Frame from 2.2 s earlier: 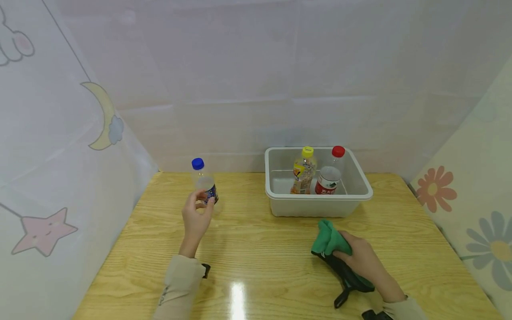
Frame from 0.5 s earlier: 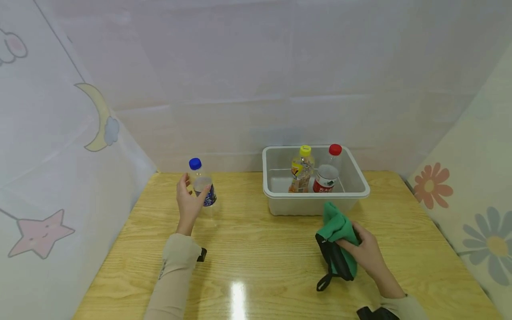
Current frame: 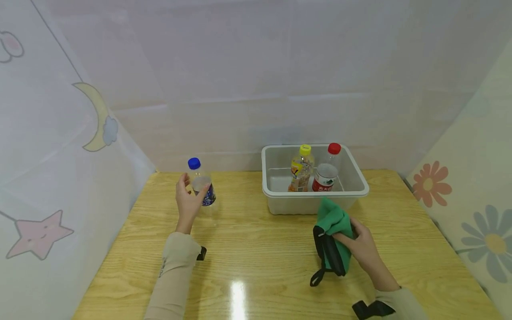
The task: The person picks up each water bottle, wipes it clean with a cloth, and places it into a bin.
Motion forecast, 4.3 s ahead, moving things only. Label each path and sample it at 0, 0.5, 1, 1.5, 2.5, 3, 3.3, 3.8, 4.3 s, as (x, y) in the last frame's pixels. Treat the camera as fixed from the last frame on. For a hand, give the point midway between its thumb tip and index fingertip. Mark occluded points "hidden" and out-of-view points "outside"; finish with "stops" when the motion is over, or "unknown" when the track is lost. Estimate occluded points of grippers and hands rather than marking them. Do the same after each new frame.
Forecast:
clear plastic bottle with blue cap: (202, 188) (203, 187) (205, 190) (206, 193) (211, 200) (222, 208) (227, 210) (235, 215) (241, 218)
left hand: (201, 178) (201, 179) (204, 182) (205, 186) (211, 191) (223, 200) (228, 202) (235, 206) (242, 210)

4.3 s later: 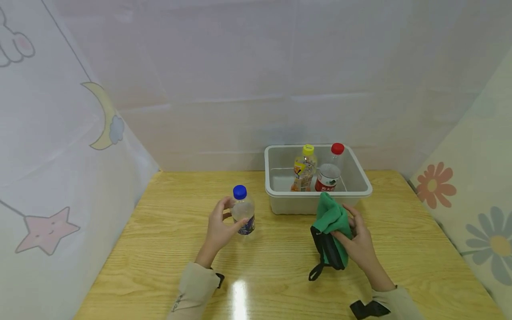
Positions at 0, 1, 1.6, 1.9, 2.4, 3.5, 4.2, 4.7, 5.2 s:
clear plastic bottle with blue cap: (244, 217) (250, 222) (251, 221) (251, 221) (251, 221) (266, 227) stops
green and black cloth with loop: (331, 231) (330, 236) (330, 236) (329, 233) (330, 231) (316, 223) (306, 223) (299, 224) (296, 225)
left hand: (245, 209) (250, 213) (251, 212) (251, 212) (251, 212) (269, 217) stops
right hand: (344, 220) (339, 221) (338, 220) (338, 221) (339, 221) (325, 213) (313, 212) (303, 212) (298, 214)

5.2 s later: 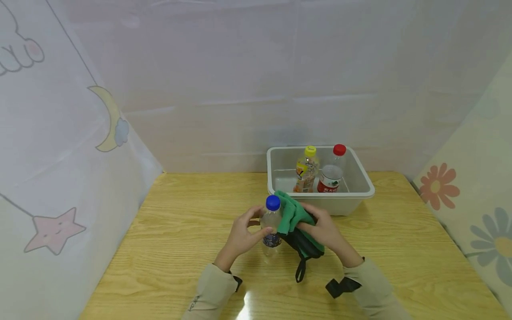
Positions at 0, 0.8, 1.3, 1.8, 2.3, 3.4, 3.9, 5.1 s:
green and black cloth with loop: (298, 226) (297, 230) (297, 233) (296, 239) (296, 244) (303, 239) (304, 234) (305, 227)
right hand: (300, 215) (296, 218) (295, 221) (294, 226) (291, 231) (301, 228) (304, 223) (305, 214)

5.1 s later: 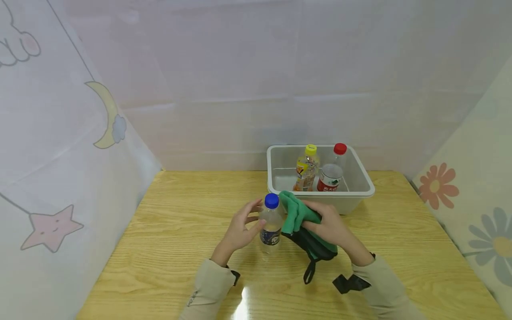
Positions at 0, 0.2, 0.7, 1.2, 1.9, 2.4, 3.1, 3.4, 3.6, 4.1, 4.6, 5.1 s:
green and black cloth with loop: (305, 227) (303, 227) (301, 228) (299, 229) (298, 237) (297, 243) (298, 247) (300, 245) (302, 243) (305, 238) (306, 234) (309, 230)
right hand: (305, 213) (302, 213) (297, 214) (296, 216) (294, 223) (292, 228) (292, 234) (294, 232) (297, 230) (304, 224) (304, 221) (308, 215)

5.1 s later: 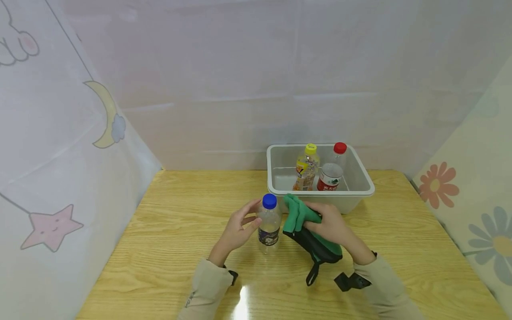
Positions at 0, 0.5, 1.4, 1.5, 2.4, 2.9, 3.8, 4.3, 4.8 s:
green and black cloth with loop: (309, 229) (305, 227) (299, 227) (299, 227) (296, 236) (295, 243) (297, 246) (302, 239) (305, 236)
right hand: (308, 214) (305, 211) (297, 213) (296, 213) (292, 220) (291, 228) (292, 231) (301, 225) (304, 222)

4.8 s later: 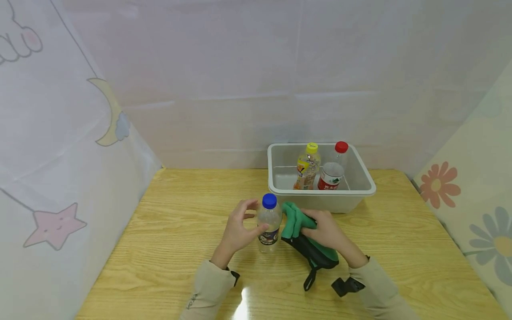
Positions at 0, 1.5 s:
right hand: (305, 221) (300, 211)

